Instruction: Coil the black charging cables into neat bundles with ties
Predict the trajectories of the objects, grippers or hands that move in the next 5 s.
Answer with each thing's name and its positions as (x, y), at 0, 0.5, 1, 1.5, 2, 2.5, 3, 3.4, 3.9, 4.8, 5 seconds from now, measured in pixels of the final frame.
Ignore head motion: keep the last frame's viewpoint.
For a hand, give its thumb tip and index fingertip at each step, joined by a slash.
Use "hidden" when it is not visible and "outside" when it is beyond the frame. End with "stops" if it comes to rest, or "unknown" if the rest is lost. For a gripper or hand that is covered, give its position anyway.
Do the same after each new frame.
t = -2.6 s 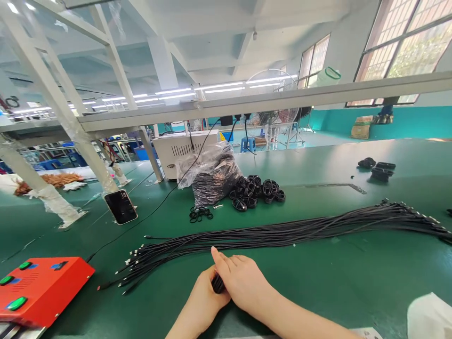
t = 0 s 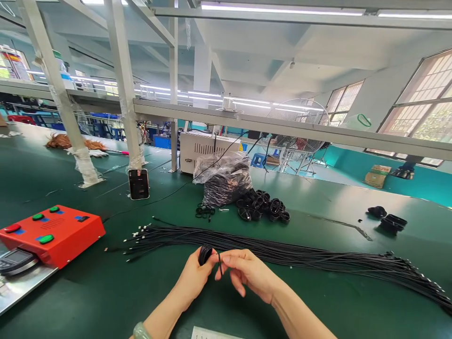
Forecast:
coiled black charging cable: (206, 255) (222, 274) (212, 260) (213, 268) (219, 270) (222, 262) (221, 262) (223, 265) (221, 264) (220, 263) (218, 262)
left hand: (222, 250)/(218, 257) (218, 283)/(228, 251) (228, 259)/(226, 245) (231, 279)/(224, 240) (219, 262)/(229, 258) (230, 281)/(224, 239) (228, 280)/(227, 241) (229, 285)/(228, 246) (232, 281)/(229, 248) (230, 277)/(228, 244) (230, 275)/(226, 247)
right hand: (223, 255)/(215, 263) (222, 284)/(219, 267) (223, 260)/(224, 254) (225, 269)/(224, 262) (226, 247)/(224, 248) (224, 257)/(225, 245) (222, 267)/(226, 247) (221, 268)/(231, 269) (221, 268)/(229, 272) (219, 256)/(228, 268) (221, 263)/(225, 265)

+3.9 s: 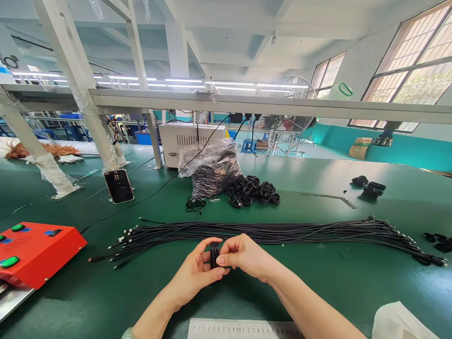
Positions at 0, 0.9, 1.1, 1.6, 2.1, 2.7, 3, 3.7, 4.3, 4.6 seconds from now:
coiled black charging cable: (215, 255) (214, 254) (212, 253) (210, 253) (205, 257) (214, 251) (208, 250) (208, 251) (208, 256) (211, 254)
left hand: (226, 269)/(222, 238) (225, 265)/(221, 234) (224, 263)/(219, 238) (223, 264)/(219, 241) (209, 260)/(208, 234) (211, 254)/(213, 228) (221, 262)/(208, 229) (220, 264)/(214, 237) (218, 270)/(213, 239) (221, 268)/(217, 234)
right hand: (214, 259)/(224, 261) (211, 248)/(222, 257) (214, 254)/(219, 255) (223, 262)/(224, 267) (222, 245)/(226, 252) (217, 239)/(221, 246) (212, 239)/(213, 246) (216, 261)/(219, 261) (220, 243)/(217, 243) (211, 255)/(219, 258)

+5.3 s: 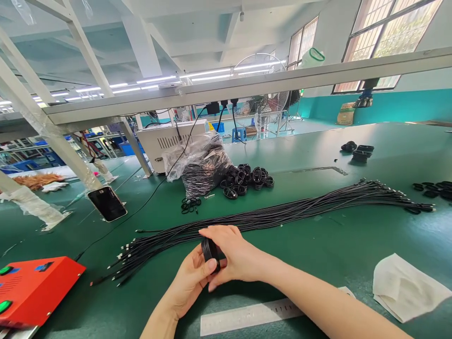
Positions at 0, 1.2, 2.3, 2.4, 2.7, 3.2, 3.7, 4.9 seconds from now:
coiled black charging cable: (211, 253) (211, 248) (218, 246) (218, 246) (217, 246) (220, 245) (218, 250) (220, 253)
left hand: (216, 256)/(218, 240) (206, 243)/(214, 235) (225, 258)/(215, 230) (225, 259)/(215, 230) (224, 259)/(215, 230) (223, 255)/(215, 228) (221, 257)/(215, 232) (226, 256)/(215, 232)
right hand: (213, 288)/(201, 233) (216, 249)/(205, 227) (216, 254)/(227, 250) (216, 253)/(228, 250) (214, 247)/(227, 250) (213, 247)/(230, 249) (215, 247)/(223, 248) (219, 279)/(205, 234)

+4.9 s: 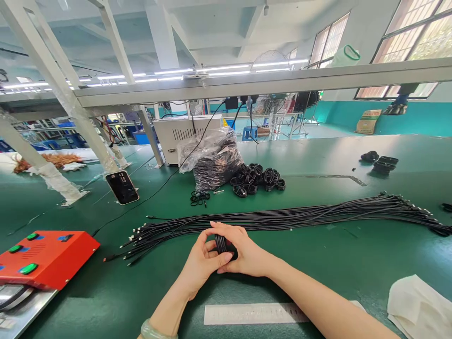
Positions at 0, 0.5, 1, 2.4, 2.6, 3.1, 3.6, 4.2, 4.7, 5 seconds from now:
coiled black charging cable: (225, 248) (223, 242) (224, 243) (223, 249) (220, 248) (226, 242) (224, 244) (222, 249) (222, 250) (215, 240)
left hand: (231, 251)/(220, 227) (234, 251)/(227, 227) (235, 257)/(229, 229) (233, 265)/(232, 243) (220, 248)/(227, 236) (224, 245)/(219, 223) (230, 255)/(223, 228) (224, 249)/(224, 233) (215, 236)/(223, 228) (205, 227)/(212, 217)
right hand: (222, 273)/(212, 227) (237, 247)/(233, 246) (238, 245)/(240, 251) (226, 239)/(214, 238) (226, 230)/(219, 233) (223, 228)/(235, 237) (222, 230)/(233, 241) (219, 274)/(207, 232) (226, 279)/(213, 221) (282, 304)/(270, 277)

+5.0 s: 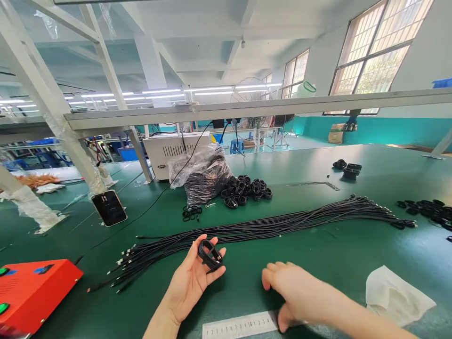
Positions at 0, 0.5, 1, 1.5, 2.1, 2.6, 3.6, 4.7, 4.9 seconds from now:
coiled black charging cable: (210, 254) (202, 256) (218, 262) (216, 261) (215, 258) (217, 261) (217, 260) stops
steel ruler: (275, 320) (283, 309) (269, 283) (266, 281) (265, 280) (274, 262) (272, 267) (272, 263) (272, 262)
left hand: (199, 241)/(206, 231) (190, 242)/(201, 238) (199, 249)/(213, 247) (201, 251)/(212, 249) (200, 251)/(213, 246) (210, 250)/(221, 251) (210, 251)/(223, 249) (208, 251)/(223, 246) (208, 251)/(223, 245)
right hand: (280, 315)/(266, 288) (289, 305)/(292, 307) (269, 281)/(272, 290) (268, 280)/(271, 290) (266, 279)/(271, 288) (274, 272)/(277, 272) (272, 278)/(274, 276) (273, 276)/(272, 271) (273, 275)/(273, 271)

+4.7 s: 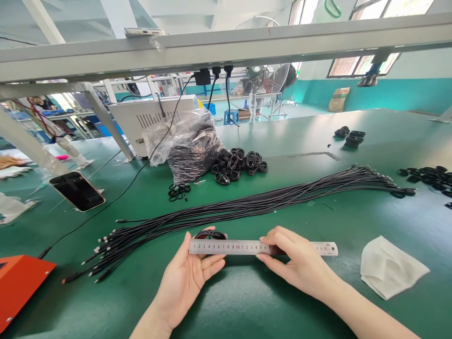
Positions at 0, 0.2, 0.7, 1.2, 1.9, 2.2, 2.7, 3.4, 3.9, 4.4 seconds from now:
coiled black charging cable: (210, 238) (209, 237) (210, 236) (208, 236) (214, 241) (223, 245) (238, 188) (243, 176) (242, 175) (236, 174)
steel ruler: (264, 248) (264, 247) (265, 246) (264, 246) (253, 284) (257, 294) stops
left hand: (195, 232)/(213, 225) (195, 232)/(212, 225) (197, 232)/(213, 225) (195, 232)/(209, 223) (204, 232)/(224, 234) (213, 235)/(231, 241) (203, 229)/(214, 226) (195, 228)/(198, 219) (194, 227)/(194, 218) (194, 229)/(194, 221)
right hand: (263, 251)/(263, 247) (264, 251)/(263, 247) (265, 251)/(263, 245) (267, 250)/(265, 245) (251, 269)/(246, 256) (225, 257)/(222, 232) (233, 185)/(237, 182) (219, 213)/(217, 212) (245, 178)/(248, 173) (236, 181)/(238, 177)

